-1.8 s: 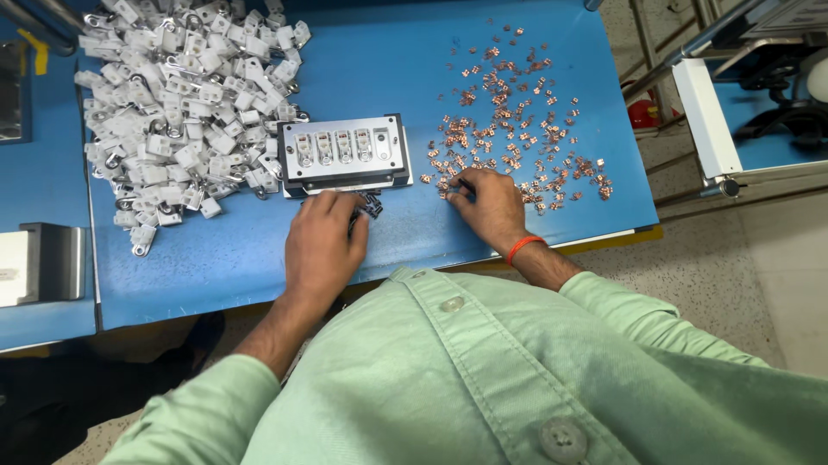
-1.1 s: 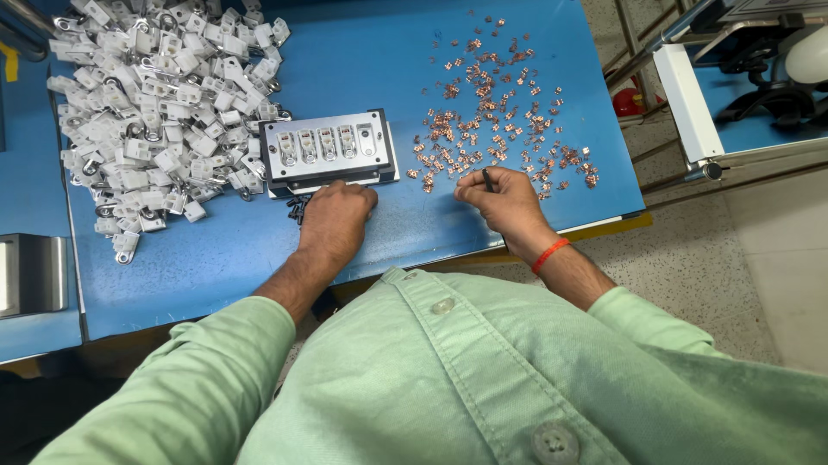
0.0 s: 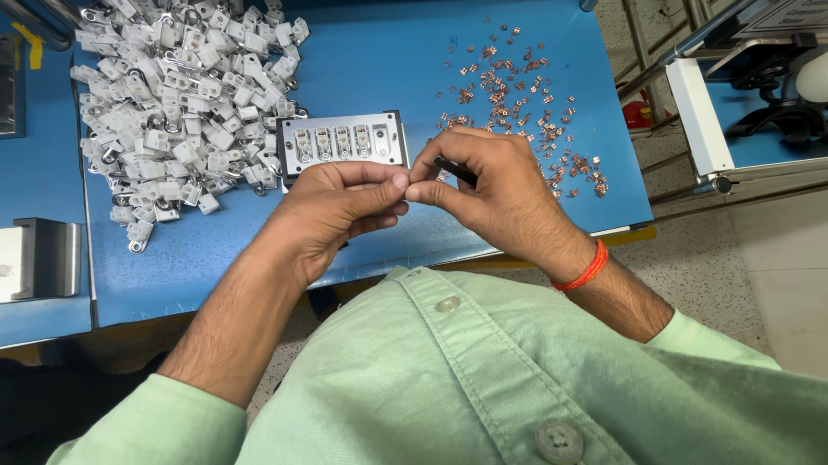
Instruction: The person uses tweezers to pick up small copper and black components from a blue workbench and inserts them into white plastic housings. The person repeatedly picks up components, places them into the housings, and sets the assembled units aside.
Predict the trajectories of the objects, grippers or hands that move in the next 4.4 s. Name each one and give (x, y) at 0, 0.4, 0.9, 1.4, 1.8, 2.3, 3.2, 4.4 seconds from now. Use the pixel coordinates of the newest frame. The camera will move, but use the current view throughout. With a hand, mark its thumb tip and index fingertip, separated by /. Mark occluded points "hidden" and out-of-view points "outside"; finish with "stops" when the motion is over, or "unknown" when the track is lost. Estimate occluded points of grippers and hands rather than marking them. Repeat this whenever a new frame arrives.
black tweezers: (455, 169) (450, 173) (502, 147) (492, 130) (480, 138) (508, 91) (552, 70) (510, 131)
five-slot metal fixture tray: (342, 142) (342, 142) (342, 142) (342, 142) (342, 142) (342, 142) (342, 142) (134, 147)
white plastic housing: hidden hidden (267, 142) (386, 131) (398, 151) (404, 166) (378, 126) hidden
small black plastic insert: (408, 167) (412, 160) (442, 130) (413, 114) (407, 135) hidden hidden hidden
left hand: (397, 181)/(403, 182) (389, 160)/(402, 162) (272, 163)/(267, 134) (388, 146)/(385, 117) (411, 177)/(409, 117) (417, 187)/(406, 149) (388, 134)/(377, 115) (143, 163)/(143, 141)
right hand: (410, 195)/(421, 182) (408, 174)/(409, 151) (449, 136)/(448, 121) (420, 128)/(425, 102) (412, 146)/(420, 123) (519, 54)/(513, 52) (568, 44)/(584, 44) (521, 106)/(530, 105)

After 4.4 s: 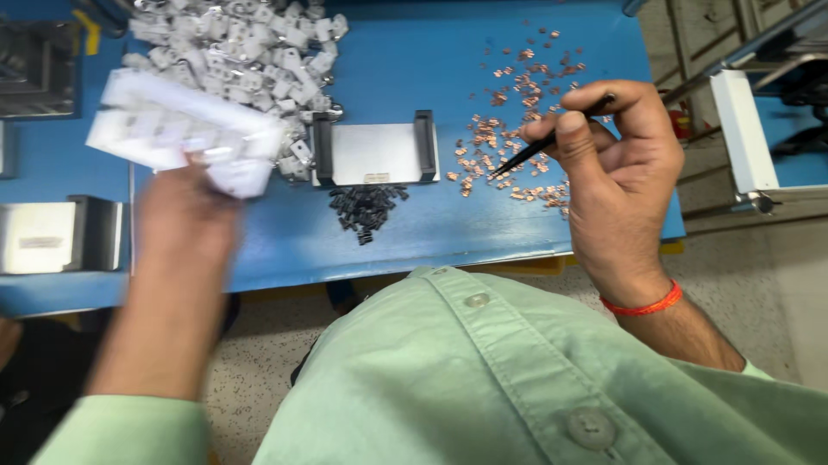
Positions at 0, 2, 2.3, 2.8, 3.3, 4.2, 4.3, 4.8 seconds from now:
black tweezers: (550, 138) (519, 181) (617, 150) (548, 175) (470, 137) (517, 173) (510, 172) (502, 170)
five-slot metal fixture tray: (185, 133) outside hidden hidden hidden hidden hidden hidden
five-slot metal fixture tray: hidden hidden (360, 146) (392, 139) (378, 139) stops
small black plastic insert: hidden hidden hidden hidden hidden hidden (363, 201) (389, 178)
right hand: (564, 114)/(573, 113) (532, 134)/(529, 123) (615, 134)/(603, 120) (522, 176)/(524, 166) (475, 151)/(469, 147) (495, 188)/(509, 181) (490, 188)/(505, 187) (473, 179)/(477, 174)

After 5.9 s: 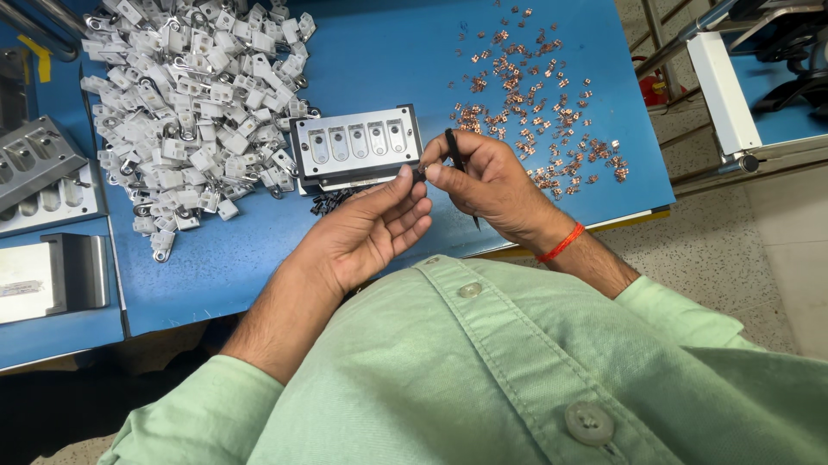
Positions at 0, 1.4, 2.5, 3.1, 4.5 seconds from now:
black tweezers: (461, 173) (490, 201) (512, 174) (494, 184) (502, 210)
small black plastic insert: (418, 174) (474, 205) (473, 215) stops
small black plastic insert: hidden hidden hidden (444, 191) (492, 207)
left hand: (402, 176)/(414, 181) (408, 211)/(402, 191) (394, 200)/(402, 190) (442, 197)/(430, 183) (409, 210)/(409, 192)
right hand: (430, 171)/(423, 167) (476, 208)/(475, 199) (490, 187)/(492, 178) (460, 201)/(462, 183) (483, 222)/(485, 193)

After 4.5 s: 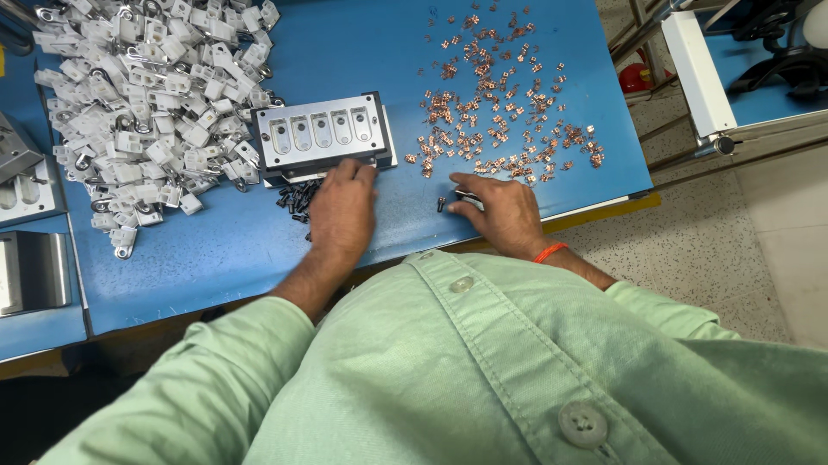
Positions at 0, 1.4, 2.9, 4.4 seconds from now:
black tweezers: (467, 196) (467, 164) (485, 145) (445, 177)
small black plastic insert: hidden (416, 185) (477, 190) (477, 190)
left hand: (374, 199)/(373, 181) (408, 190)/(415, 190) (388, 198)/(385, 190) (414, 199)/(397, 178)
right hand: (448, 209)/(450, 179) (432, 179)/(432, 168) (468, 161)/(475, 148) (420, 198)/(414, 167)

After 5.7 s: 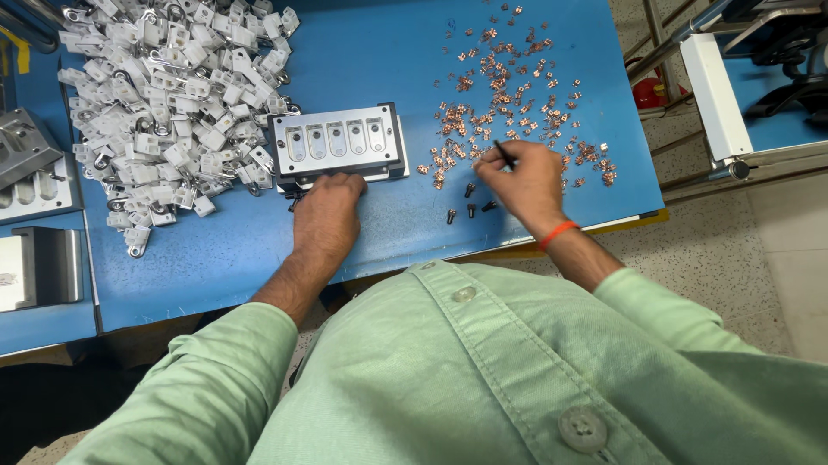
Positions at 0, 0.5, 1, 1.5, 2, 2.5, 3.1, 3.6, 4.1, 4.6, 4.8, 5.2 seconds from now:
black tweezers: (505, 155) (528, 161) (468, 184) (463, 181) (476, 169) (470, 169) (424, 120) (414, 113) (421, 133) (432, 142) (425, 52) (402, 68)
white plastic housing: hidden hidden hidden hidden hidden hidden (323, 135) (345, 126) (374, 131) (335, 146) (340, 148) (350, 145)
small black plastic insert: hidden hidden (424, 180) (424, 182) (431, 173) (423, 173) (370, 127) (357, 121) hidden hidden hidden hidden
small copper contact: hidden (487, 158) (428, 181) (425, 180) hidden hidden hidden hidden hidden hidden hidden hidden
left hand: (345, 206)/(360, 192) (390, 194)/(393, 185) (411, 178)/(418, 169) (410, 184)/(417, 173) (263, 168)/(257, 137) (261, 170)/(245, 143) (300, 147)/(297, 131) (327, 144)/(325, 119) (359, 163)/(347, 91) (357, 162)/(360, 120) (361, 168)/(356, 128) (373, 168)/(362, 123)
right hand: (481, 166)/(482, 160) (489, 163)/(490, 156) (431, 193)/(435, 176) (428, 192)/(431, 179) (439, 179)/(440, 173) (431, 177)/(432, 171) (377, 129)/(378, 128) (350, 132)/(367, 117) (356, 150)/(357, 106) (372, 95)/(368, 69) (414, 25)/(396, 21) (397, 58)/(407, 58)

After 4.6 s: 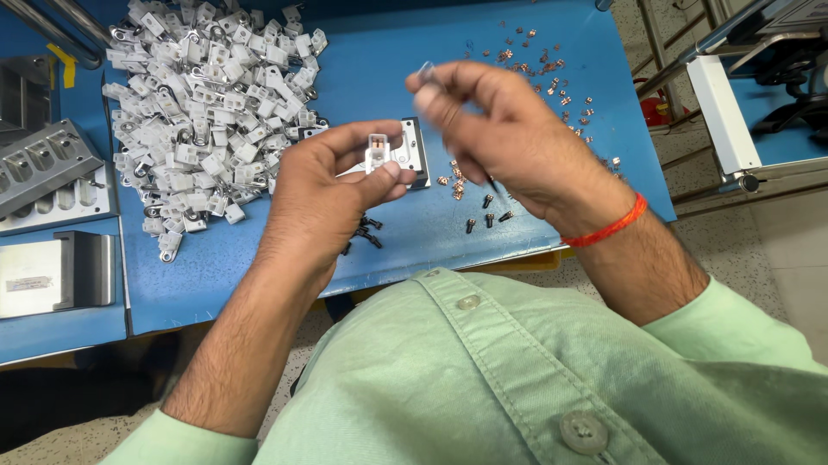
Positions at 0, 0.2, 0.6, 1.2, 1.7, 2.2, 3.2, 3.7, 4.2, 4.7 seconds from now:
black tweezers: (474, 149) (481, 65) (470, 77) (550, 79) (492, 218) (477, 221) (491, 137) (493, 140) (479, 121) (521, 107)
white plastic housing: (378, 152) (382, 154) (393, 151) (320, 139) (325, 148) stops
white plastic housing: hidden hidden hidden hidden hidden hidden (360, 136) (399, 132) (422, 139) (418, 151)
small black plastic insert: (470, 226) (470, 226) (470, 226) (470, 226) hidden hidden (437, 138) (431, 121) (427, 132) hidden
left hand: (403, 166)/(404, 128) (407, 172)/(401, 136) (419, 171)/(408, 130) (333, 151)/(319, 126) (333, 156)/(313, 125) (283, 178)/(274, 158) (348, 149)/(344, 139) (414, 156)/(406, 107) (434, 165)/(431, 118) (435, 169)/(425, 128)
right hand: (424, 105)/(414, 82) (474, 41)/(454, 38) (469, 69)/(473, 70) (533, 81)/(525, 79) (470, 227)/(481, 214) (470, 228)/(474, 217) (444, 142)/(444, 123) (426, 129)/(439, 107) (415, 143)/(437, 117) (516, 41)/(503, 42)

